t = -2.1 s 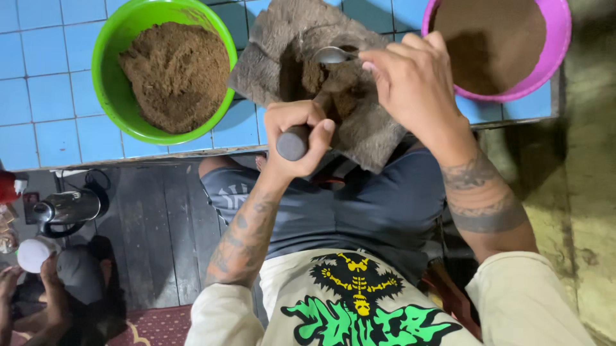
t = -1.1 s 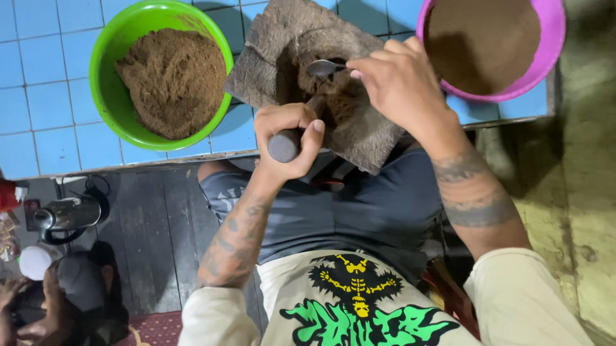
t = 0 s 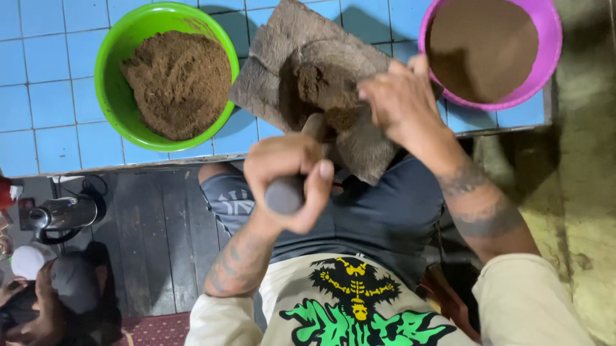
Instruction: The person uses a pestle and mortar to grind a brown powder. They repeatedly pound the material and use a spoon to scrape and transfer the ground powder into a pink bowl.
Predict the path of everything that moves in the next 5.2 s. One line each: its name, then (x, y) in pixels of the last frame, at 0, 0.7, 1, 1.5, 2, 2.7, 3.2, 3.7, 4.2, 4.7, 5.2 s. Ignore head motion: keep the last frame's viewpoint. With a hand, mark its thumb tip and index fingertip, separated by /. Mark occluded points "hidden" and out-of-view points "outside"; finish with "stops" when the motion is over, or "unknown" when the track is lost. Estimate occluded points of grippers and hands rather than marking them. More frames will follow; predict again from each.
dark wooden pestle: (301, 154) (312, 125) (309, 124) (301, 126) (301, 125) (301, 127) (302, 126) (303, 132) (291, 130) (304, 133) (321, 134)
metal spoon: (360, 92) (365, 70) (363, 71) (356, 72) (345, 75) (347, 76) (352, 64) (360, 72) (356, 90) (360, 79) (356, 64)
left hand: (329, 154)/(305, 184) (333, 124)/(311, 149) (330, 134)/(310, 156) (326, 136)/(313, 161) (324, 135)/(311, 159) (325, 137)/(311, 157) (323, 134)/(308, 155) (319, 137)/(305, 154) (311, 117)/(297, 141) (331, 137)/(307, 160) (349, 152)/(326, 173)
right hand: (367, 97)/(361, 100) (363, 62)/(367, 63) (361, 60)/(361, 62) (365, 67)/(357, 63) (355, 72)/(353, 70) (347, 78)/(345, 76) (352, 67)/(352, 65) (363, 72)/(363, 68) (355, 84)/(358, 86) (366, 78)/(361, 78) (368, 76)/(356, 73)

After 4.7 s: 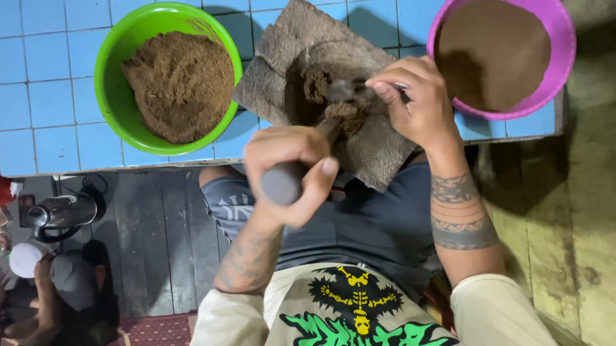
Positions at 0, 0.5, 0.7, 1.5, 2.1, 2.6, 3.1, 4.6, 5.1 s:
dark wooden pestle: (307, 150) (325, 151) (329, 158) (312, 129) (328, 138) (299, 136) (291, 130) (244, 125) (267, 119)
metal spoon: (366, 88) (361, 73) (365, 98) (357, 80) (361, 80) (368, 79) (374, 81) (377, 78) (379, 75)
left hand: (336, 156)/(310, 178) (355, 171)/(329, 192) (367, 179)/(339, 199) (323, 125)/(310, 153) (361, 142)/(340, 168) (307, 135)/(298, 159) (302, 122)/(297, 146) (226, 102)/(221, 134) (253, 96)/(247, 124)
right hand: (372, 88)/(366, 87) (374, 86)/(361, 83) (365, 97)/(354, 94) (370, 85)/(358, 82) (370, 89)/(359, 82) (373, 80)/(371, 79) (382, 74)/(382, 80) (387, 68)/(386, 73) (390, 62)/(384, 69)

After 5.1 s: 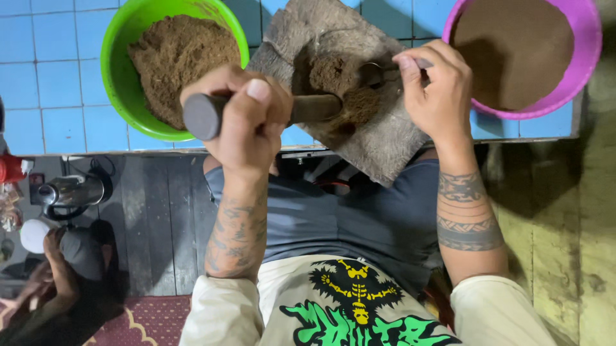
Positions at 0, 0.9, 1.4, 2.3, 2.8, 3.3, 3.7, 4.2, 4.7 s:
dark wooden pestle: (273, 111) (179, 97) (224, 51) outside (267, 49) (240, 70) (236, 74) (237, 81) (238, 20)
metal spoon: (393, 68) (390, 69) (388, 69) (414, 57) (398, 83) (383, 102) (380, 99) (391, 68) (396, 62)
rectangular wooden mortar: (346, 88) (346, 88) (346, 88) (373, 69) (365, 84) (365, 87) (364, 84) (365, 66) (366, 62)
left hand: (260, 86)/(253, 115) (143, 48)/(163, 91) unknown
right hand: (405, 55)/(398, 62) (402, 55)/(396, 63) (403, 58)/(398, 65) (427, 53)/(418, 53) (407, 91)/(402, 86) (414, 96)/(468, 67) (415, 91)/(460, 61) (422, 48)/outside (426, 37)/outside

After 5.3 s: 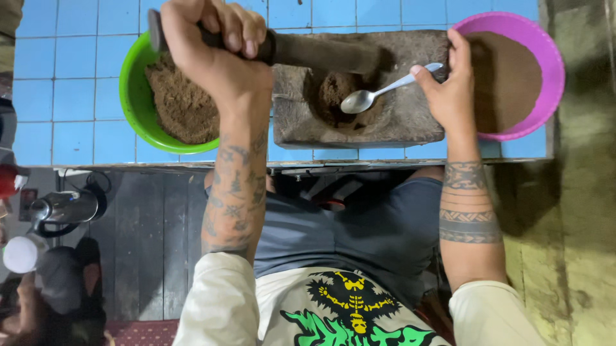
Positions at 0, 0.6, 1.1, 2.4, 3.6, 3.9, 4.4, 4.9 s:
dark wooden pestle: (269, 47) (231, 35) (209, 47) (212, 52) (291, 64) (289, 62) (296, 60) (297, 60)
metal spoon: (390, 86) (394, 86) (393, 46) (354, 56) (376, 102) (387, 108) (400, 91) (407, 86)
left hand: (200, 6)/(216, 41) outside/(180, 29) (109, 9)/(159, 42) (157, 12)/(179, 60) (256, 18)/(259, 45) (259, 25)/(267, 49) (270, 13)/(274, 41) (274, 13)/(278, 40)
right hand: (416, 68)/(449, 32) (418, 66)/(442, 39) (443, 46)/(428, 48) (398, 43)/(362, 39) (390, 97)/(384, 98) (415, 96)/(400, 98) (433, 80)/(420, 82) (442, 71)/(431, 74)

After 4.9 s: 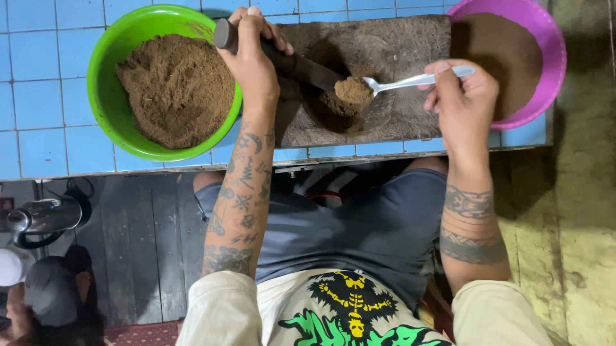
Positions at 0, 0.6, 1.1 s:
dark wooden pestle: (285, 62) (298, 60) (301, 67)
metal spoon: (404, 83) (589, 39) (538, 87)
right hand: (442, 65)/(429, 69) outside (557, 89)/(553, 83)

